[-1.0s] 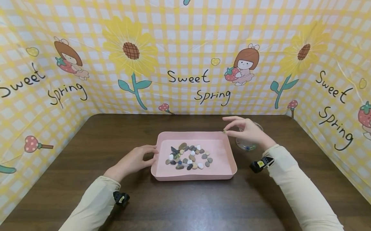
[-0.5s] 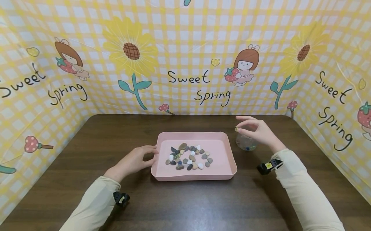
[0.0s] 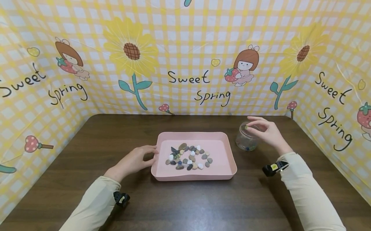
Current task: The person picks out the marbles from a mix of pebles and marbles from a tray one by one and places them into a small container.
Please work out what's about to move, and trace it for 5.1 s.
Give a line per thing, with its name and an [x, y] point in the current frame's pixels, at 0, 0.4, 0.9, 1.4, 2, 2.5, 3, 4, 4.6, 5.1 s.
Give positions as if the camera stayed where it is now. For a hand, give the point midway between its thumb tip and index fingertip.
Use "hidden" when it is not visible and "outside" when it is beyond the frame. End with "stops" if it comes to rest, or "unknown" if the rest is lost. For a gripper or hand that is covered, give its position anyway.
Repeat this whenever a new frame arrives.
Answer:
yellow-green glass marble: [246, 127] [251, 127] [256, 128] hidden hidden hidden hidden hidden hidden hidden
right hand: [241, 127] [245, 126] [249, 128] [251, 127] [224, 123] [197, 133] [182, 143] [174, 159] stops

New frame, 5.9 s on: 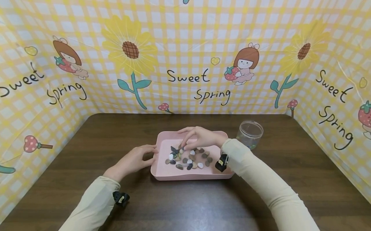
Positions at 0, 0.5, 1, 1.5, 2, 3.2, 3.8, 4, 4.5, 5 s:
blue glass marble: [183, 148] [187, 145] [191, 145] [197, 142] [203, 140] [222, 133] [238, 127] [242, 125] [252, 125] [256, 126]
right hand: [178, 148] [182, 145] [186, 144] [192, 142] [197, 140] [216, 133] [232, 127] [237, 124] [245, 124] [249, 125]

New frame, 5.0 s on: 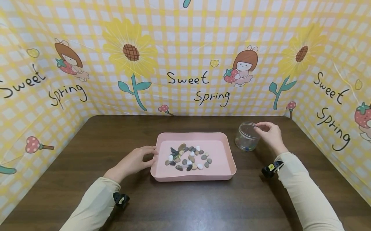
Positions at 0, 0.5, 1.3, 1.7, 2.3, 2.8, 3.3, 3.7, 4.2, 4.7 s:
green glass marble: [178, 157] [178, 157] [178, 157] [178, 157] [178, 157] [178, 157] [179, 152] [180, 147] [182, 143] [191, 141]
right hand: [248, 126] [248, 126] [208, 123] [181, 137] [173, 150] [174, 156] [174, 152] [175, 148] [178, 144] [186, 142]

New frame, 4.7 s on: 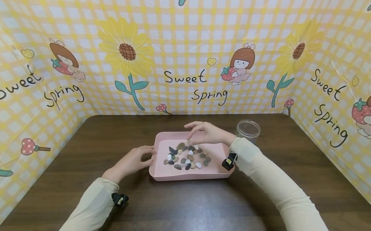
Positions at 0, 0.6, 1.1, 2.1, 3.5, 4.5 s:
green glass marble: [189, 141] [200, 136] [213, 131] [236, 124] [253, 124] hidden
right hand: [184, 142] [195, 137] [207, 132] [230, 123] [246, 123] [248, 123]

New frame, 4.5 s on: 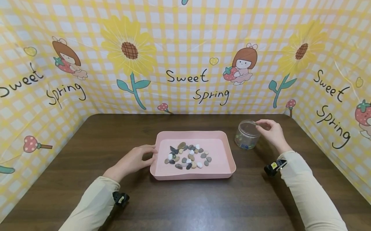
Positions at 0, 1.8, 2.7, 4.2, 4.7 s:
right hand: [250, 124] [180, 136] [169, 152] [169, 153] [171, 149]

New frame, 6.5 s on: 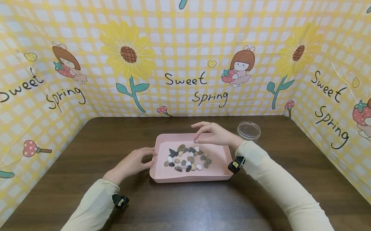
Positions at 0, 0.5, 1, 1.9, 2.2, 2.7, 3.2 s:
dark green glass marble: [195, 141] [204, 138] [214, 133] [233, 128] [239, 126] [247, 127] [252, 129]
right hand: [190, 141] [198, 138] [208, 133] [228, 127] [234, 126] [240, 126] [244, 128]

